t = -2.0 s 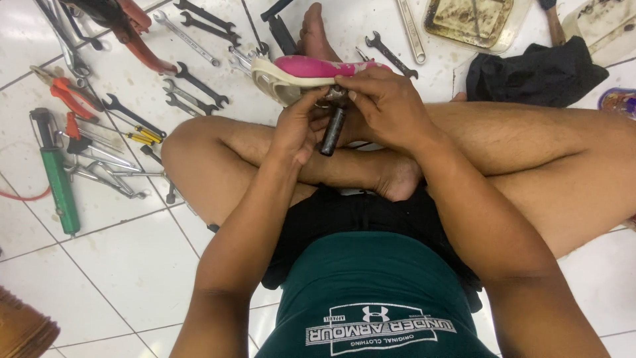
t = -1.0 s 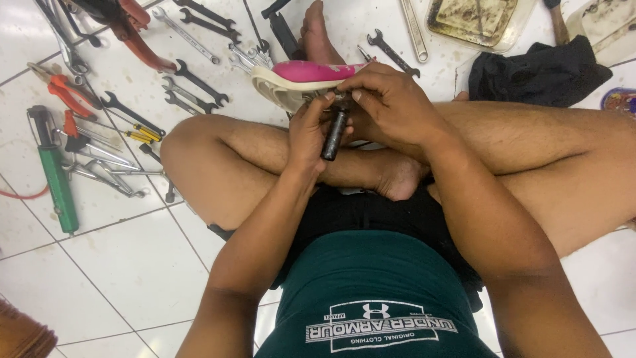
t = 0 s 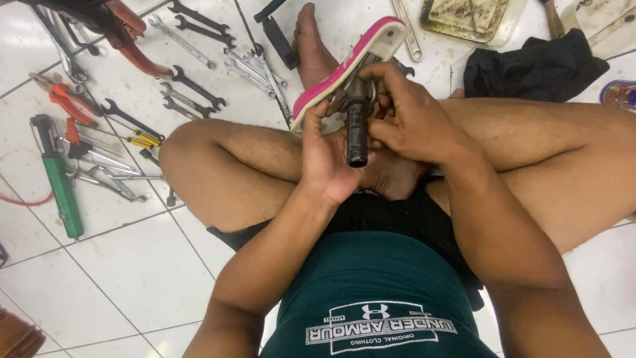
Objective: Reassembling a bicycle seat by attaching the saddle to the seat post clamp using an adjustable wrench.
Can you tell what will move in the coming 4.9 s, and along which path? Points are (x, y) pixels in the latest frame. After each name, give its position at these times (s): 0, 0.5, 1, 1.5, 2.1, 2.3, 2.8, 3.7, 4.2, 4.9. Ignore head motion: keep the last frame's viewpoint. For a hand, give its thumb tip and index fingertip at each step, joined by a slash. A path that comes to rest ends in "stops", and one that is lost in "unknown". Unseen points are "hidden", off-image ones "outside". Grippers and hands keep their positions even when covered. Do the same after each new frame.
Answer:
pink and white bicycle saddle with seat post: (346, 76) (347, 89) (352, 107) stops
left hand: (324, 101)/(363, 105) (329, 92)/(343, 133) (335, 111)/(325, 85) (338, 119)/(339, 90) (338, 114)/(337, 94) (339, 115)/(337, 96) (342, 113)/(335, 97) (343, 112)/(335, 84) (342, 110)/(338, 82) (345, 106)/(337, 81)
right hand: (369, 127)/(363, 74) (361, 106)/(358, 82) (363, 107)/(357, 86) (375, 109)/(364, 72) (360, 125)/(377, 101) (362, 126)/(377, 104) (371, 127)/(376, 95) (369, 109)/(369, 78) (366, 118)/(368, 80) (368, 106)/(368, 93)

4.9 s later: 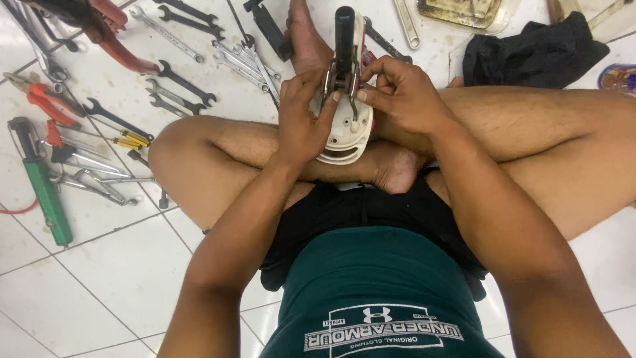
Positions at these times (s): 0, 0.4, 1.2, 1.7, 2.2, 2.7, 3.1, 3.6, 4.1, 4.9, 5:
pink and white bicycle saddle with seat post: (345, 94) (348, 95) (346, 96) (326, 99) (326, 112) (343, 145) (329, 143) (330, 134) (325, 134) stops
left hand: (337, 97)/(328, 72) (318, 109)/(331, 80) (325, 102)/(328, 76) (318, 97)/(307, 77) (329, 113)/(326, 98) (330, 151)/(306, 115) (324, 136)/(324, 111) (329, 125)/(323, 104) (328, 122)/(326, 101) (332, 128)/(321, 116) (333, 127)/(319, 113)
right hand: (361, 97)/(361, 83) (371, 96)/(365, 75) (368, 99)/(363, 76) (351, 88)/(346, 78) (338, 118)/(344, 89) (347, 148)/(338, 115) (336, 137)/(333, 114) (354, 142)/(350, 113) (348, 130)/(337, 104) (345, 150)/(348, 123) (346, 150)/(351, 123)

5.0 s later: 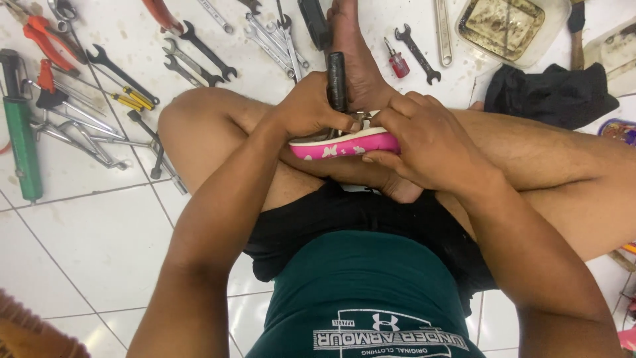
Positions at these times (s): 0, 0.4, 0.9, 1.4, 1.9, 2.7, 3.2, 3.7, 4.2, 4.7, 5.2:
left hand: (354, 129)/(341, 112) (353, 110)/(349, 107) (348, 112)/(349, 107) (349, 102)/(352, 106) (348, 102)/(349, 104) (351, 106)/(347, 108) (351, 99)/(350, 106) (356, 99)/(349, 107) (354, 97)/(352, 104) (354, 98)/(351, 106) (353, 99)/(349, 110)
right hand: (369, 155)/(381, 129) (384, 152)/(378, 111) (384, 116)/(373, 99) (368, 125)/(365, 112) (369, 135)/(361, 123) (367, 130)/(374, 122) (364, 125)/(373, 112) (365, 118)/(382, 114) (361, 116)/(378, 113) (374, 115)/(383, 117) (368, 111)/(381, 111)

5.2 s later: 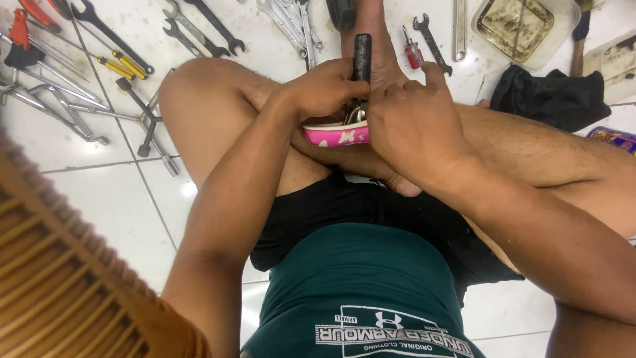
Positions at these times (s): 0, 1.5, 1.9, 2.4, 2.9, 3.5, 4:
left hand: (363, 90)/(358, 100) (374, 79)/(358, 96) (372, 80)/(360, 96) (377, 78)/(360, 95) (374, 76)/(359, 94) (372, 75)/(367, 88) (369, 76)/(364, 87)
right hand: (382, 103)/(393, 104) (377, 113)/(388, 102) (373, 109)/(382, 90) (380, 101)/(392, 91) (384, 98)/(398, 104) (379, 120)/(389, 89) (374, 122)/(380, 88)

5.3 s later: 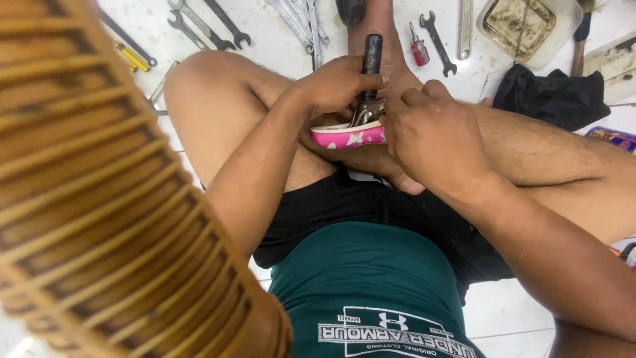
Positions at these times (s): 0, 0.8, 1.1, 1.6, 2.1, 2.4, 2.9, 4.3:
pink and white bicycle saddle with seat post: (362, 131) (361, 131) (361, 131) (364, 130) (362, 130) (363, 131) (379, 138) (407, 92)
left hand: (378, 81)/(375, 89) (377, 80)/(374, 87) (378, 80)/(373, 91) (379, 78)/(375, 88) (379, 76)/(371, 88) (376, 79)/(372, 90) (388, 85)/(379, 99) outside/(379, 29)
right hand: (394, 121)/(398, 110) (382, 109)/(395, 94) (378, 104)/(393, 94) (388, 117)/(383, 98) (379, 111)/(392, 101) (380, 114)/(383, 94) (412, 121)/(381, 121) (429, 116)/(428, 74)

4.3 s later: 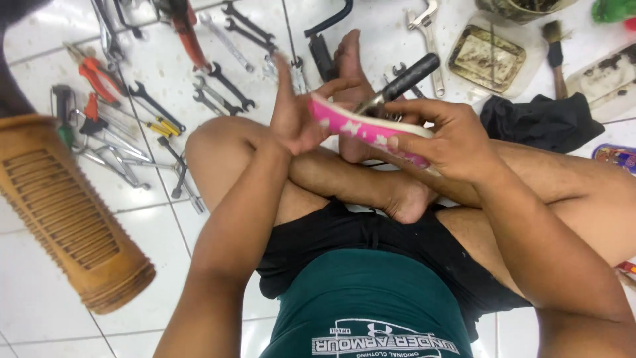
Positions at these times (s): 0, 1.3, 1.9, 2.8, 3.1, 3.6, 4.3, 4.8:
pink and white bicycle saddle with seat post: (373, 127) (362, 136) stops
left hand: (271, 63)/(354, 81) (363, 122)/(357, 112) (372, 123)/(362, 114) (370, 120)/(361, 113) (368, 124)/(367, 112) stops
right hand: (394, 144)/(388, 110) (389, 138)/(381, 120) (389, 140)/(382, 134) (388, 139)/(387, 129) (391, 144)/(381, 122) (392, 145)/(385, 131) (389, 150)/(388, 134) (388, 151)/(389, 139)

